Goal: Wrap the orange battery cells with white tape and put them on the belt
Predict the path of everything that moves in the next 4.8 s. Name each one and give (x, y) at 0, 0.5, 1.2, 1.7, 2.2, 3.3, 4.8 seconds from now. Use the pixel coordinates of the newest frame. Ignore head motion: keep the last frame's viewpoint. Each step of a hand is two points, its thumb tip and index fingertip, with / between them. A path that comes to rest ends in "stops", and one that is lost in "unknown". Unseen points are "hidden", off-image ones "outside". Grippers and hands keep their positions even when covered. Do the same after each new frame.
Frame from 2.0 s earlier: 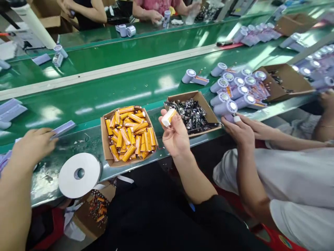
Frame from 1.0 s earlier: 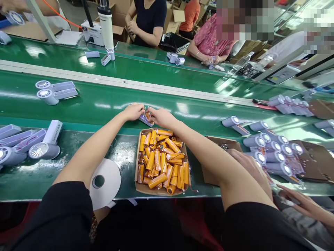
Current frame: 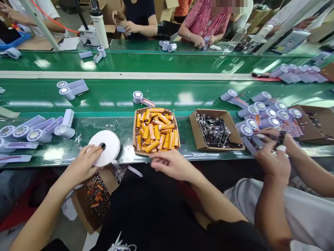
white tape roll: (103, 147) (69, 137) (109, 133) (101, 134) (100, 139) (109, 139) (123, 156)
orange battery cell: hidden hidden hidden (163, 120) (157, 140) (144, 168) (163, 155)
left hand: (98, 166)/(105, 154) (93, 151)/(77, 135) (113, 147)/(111, 133) (109, 147)/(104, 135) (112, 154)/(111, 139) (131, 164)/(133, 165) (111, 172)/(124, 164)
right hand: (148, 168)/(145, 160) (136, 159)/(135, 156) (157, 121)/(157, 113) (159, 106)/(156, 109) (154, 147)/(148, 133) (142, 174)/(135, 165) (159, 161)/(151, 141)

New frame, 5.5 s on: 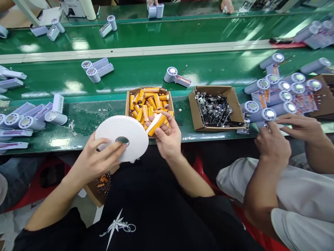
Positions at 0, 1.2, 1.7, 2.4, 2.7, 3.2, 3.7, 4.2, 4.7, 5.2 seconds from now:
white tape roll: (122, 140) (100, 134) (100, 134) (100, 134) (99, 134) (74, 123) (78, 124) (106, 129) (123, 133) (120, 130)
orange battery cell: (157, 125) hidden (130, 78) (129, 83) (167, 75) stops
orange battery cell: hidden hidden hidden hidden hidden hidden hidden (161, 77) (146, 116) (142, 119)
lilac handheld fan housing: (8, 84) (122, 83) (126, 82) (125, 80) (161, 71) stops
left hand: (119, 155)/(129, 148) (122, 88)/(123, 88) (128, 74)/(128, 79) (131, 72)/(129, 72) (100, 142)/(105, 129) (90, 142)/(77, 127) (99, 146)/(79, 128) (108, 143)/(110, 129) (119, 147)/(125, 137) (117, 144)/(123, 134)

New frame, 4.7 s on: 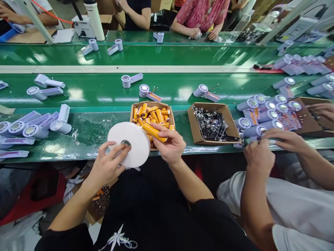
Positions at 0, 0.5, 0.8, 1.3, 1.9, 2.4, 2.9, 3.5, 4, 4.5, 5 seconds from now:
white tape roll: (128, 144) (125, 141) (124, 139) (128, 136) (102, 139) (101, 139) (99, 139) (99, 139) (99, 139) (101, 139) (98, 140)
orange battery cell: (154, 132) (148, 133) (150, 131) (165, 125) (189, 132) (187, 140) (161, 123) (139, 93) (149, 94) (159, 96) (159, 96)
lilac handheld fan housing: (131, 79) (131, 79) (131, 79) (131, 79) (131, 79) (152, 73) (142, 86) (134, 97) (136, 99) (153, 93) (153, 93)
left hand: (122, 158)/(129, 148) (120, 155)/(127, 146) (116, 151)/(128, 144) (124, 151)/(137, 142) (106, 129)/(107, 122) (147, 84)/(143, 83) unknown
right hand: (153, 138)/(157, 136) (151, 143)/(149, 133) (148, 141)/(144, 127) (160, 131)/(160, 118) (193, 129)/(198, 123) (190, 139)/(193, 131) (162, 128)/(166, 114) (135, 94)/(134, 91) (137, 103)/(136, 101) (156, 116)/(152, 113) (111, 181)/(118, 183)

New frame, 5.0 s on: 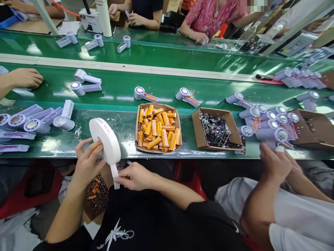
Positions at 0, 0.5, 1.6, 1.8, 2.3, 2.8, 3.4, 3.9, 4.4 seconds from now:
white tape roll: (105, 140) (108, 138) (126, 139) (139, 157) (112, 137) (116, 137) stops
orange battery cell: hidden hidden (162, 128) (169, 125) (171, 136) (156, 157) stops
left hand: (106, 153)/(106, 145) (112, 151)/(110, 139) (130, 153)/(133, 140) (133, 168)/(142, 157) (128, 146)/(127, 132) (156, 164)/(153, 152) (153, 163)/(150, 152) (154, 159)/(155, 150) (155, 166)/(155, 163)
right hand: (115, 182)/(120, 184) (152, 115)/(144, 112) (167, 126)/(160, 115) (171, 122)/(168, 113) (167, 142)/(170, 133) (164, 162)/(161, 152) (173, 159)/(171, 160) (155, 160)/(152, 151) (152, 162)/(147, 151)

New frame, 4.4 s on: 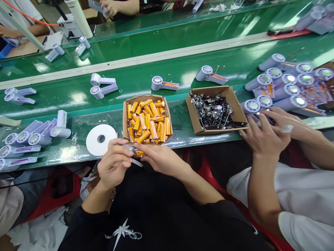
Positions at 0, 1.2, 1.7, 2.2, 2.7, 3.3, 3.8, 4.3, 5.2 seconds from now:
orange battery cell: (140, 153) (144, 160) (141, 155) (170, 145) (146, 71) (142, 88) (141, 93) (149, 88) (148, 89)
lilac handheld fan housing: (103, 90) (103, 90) (103, 90) (123, 87) (132, 88) (138, 93) (138, 92) (142, 87) (142, 89)
left hand: (132, 162)/(134, 159) (132, 152)/(137, 156) (141, 143)/(142, 140) (125, 91)/(119, 94) (136, 85)/(132, 91) (138, 85)/(138, 89) (141, 84)/(142, 88) (102, 124)/(102, 124) (101, 152)/(93, 140)
right hand: (141, 158)/(132, 147) (137, 163)/(133, 159) (145, 162)/(140, 155) (169, 146)/(162, 132) (143, 79)/(144, 65) (143, 92)/(139, 86) (143, 98)/(141, 95) (149, 93)/(145, 90) (118, 176)/(124, 176)

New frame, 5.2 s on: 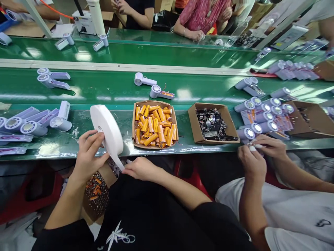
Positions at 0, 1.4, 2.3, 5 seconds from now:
white tape roll: (106, 130) (120, 132) (132, 139) (101, 134)
orange battery cell: hidden (152, 119) (167, 122) (199, 110)
lilac handheld fan housing: (144, 80) (144, 80) (144, 80) (150, 99)
left hand: (107, 148)/(107, 135) (115, 146)/(123, 135) (139, 157)/(146, 146) (146, 102)/(147, 101)
right hand: (120, 176)/(125, 177) (147, 124)/(142, 119) (165, 120)/(162, 113) (188, 107)/(205, 98)

